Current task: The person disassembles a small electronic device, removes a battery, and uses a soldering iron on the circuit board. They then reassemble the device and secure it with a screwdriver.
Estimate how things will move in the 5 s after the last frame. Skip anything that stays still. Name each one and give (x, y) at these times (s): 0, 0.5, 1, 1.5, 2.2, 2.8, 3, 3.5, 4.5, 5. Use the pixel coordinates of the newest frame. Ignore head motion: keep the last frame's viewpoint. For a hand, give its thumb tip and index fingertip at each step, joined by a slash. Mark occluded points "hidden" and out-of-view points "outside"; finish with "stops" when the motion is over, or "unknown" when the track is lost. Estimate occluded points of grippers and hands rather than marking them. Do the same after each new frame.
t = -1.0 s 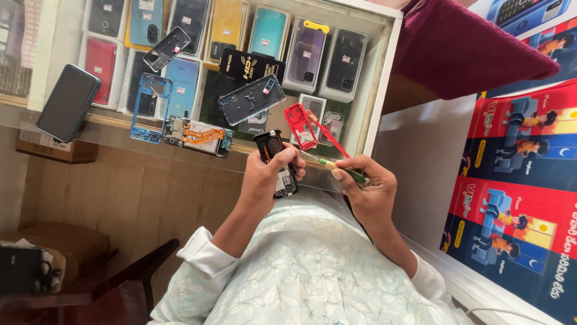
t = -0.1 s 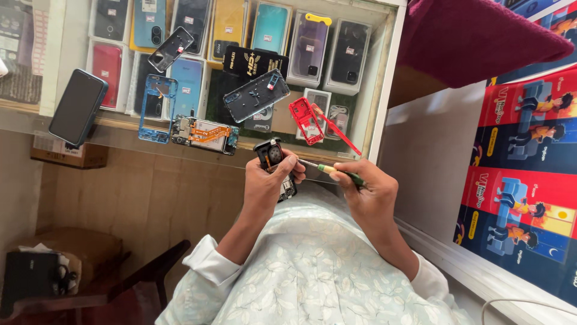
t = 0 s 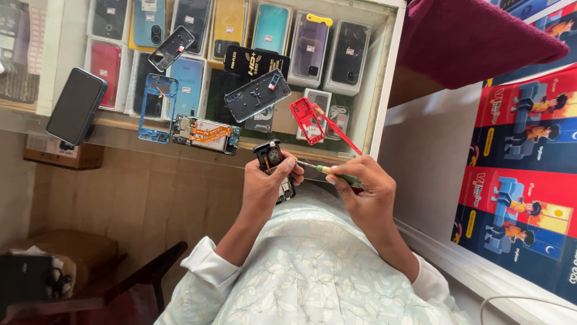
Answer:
small black opened phone: (274, 171) (256, 182) (246, 183) (248, 182) (257, 182) (261, 184) (262, 184) (276, 168) (278, 173) (277, 173)
green-handled screwdriver: (330, 172) (310, 179) (300, 179) (311, 174) (287, 181) (289, 180) (290, 180) (291, 163) (294, 154) (292, 152)
left hand: (292, 159)/(296, 161) (270, 169)/(275, 171) (257, 173)/(266, 167) (244, 164)/(265, 149) (261, 168)/(270, 149) (266, 169)/(275, 151) (268, 169)/(277, 152) (281, 161)/(290, 153) (283, 154)/(291, 156) (282, 155)/(290, 156)
right hand: (329, 177)/(336, 168) (308, 181)/(312, 174) (299, 184)/(305, 176) (307, 177)/(313, 171) (284, 186)/(290, 176) (285, 185)/(291, 175) (287, 184)/(292, 175) (287, 165)/(293, 160) (286, 154)/(298, 152) (283, 155)/(293, 150)

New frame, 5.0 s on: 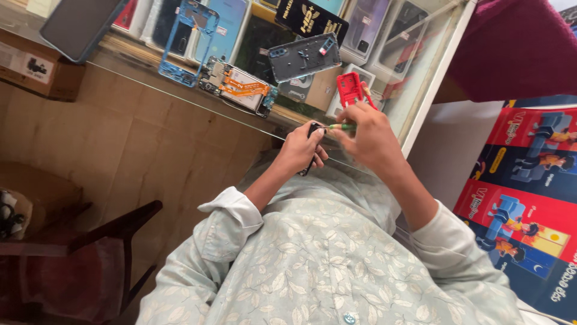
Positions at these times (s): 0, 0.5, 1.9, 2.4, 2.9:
small black opened phone: (310, 147) (311, 147) (302, 124) (325, 77) (336, 94)
green-handled screwdriver: (341, 127) (337, 129) (398, 115) (391, 90) (391, 90)
left hand: (321, 128)/(327, 132) (321, 129)/(326, 133) (307, 112)/(314, 90) (332, 73)/(335, 35) (344, 88)/(352, 70)
right hand: (333, 128)/(343, 125) (328, 132)/(337, 127) (397, 121)/(404, 108) (363, 105)/(345, 106) (366, 112)/(359, 106)

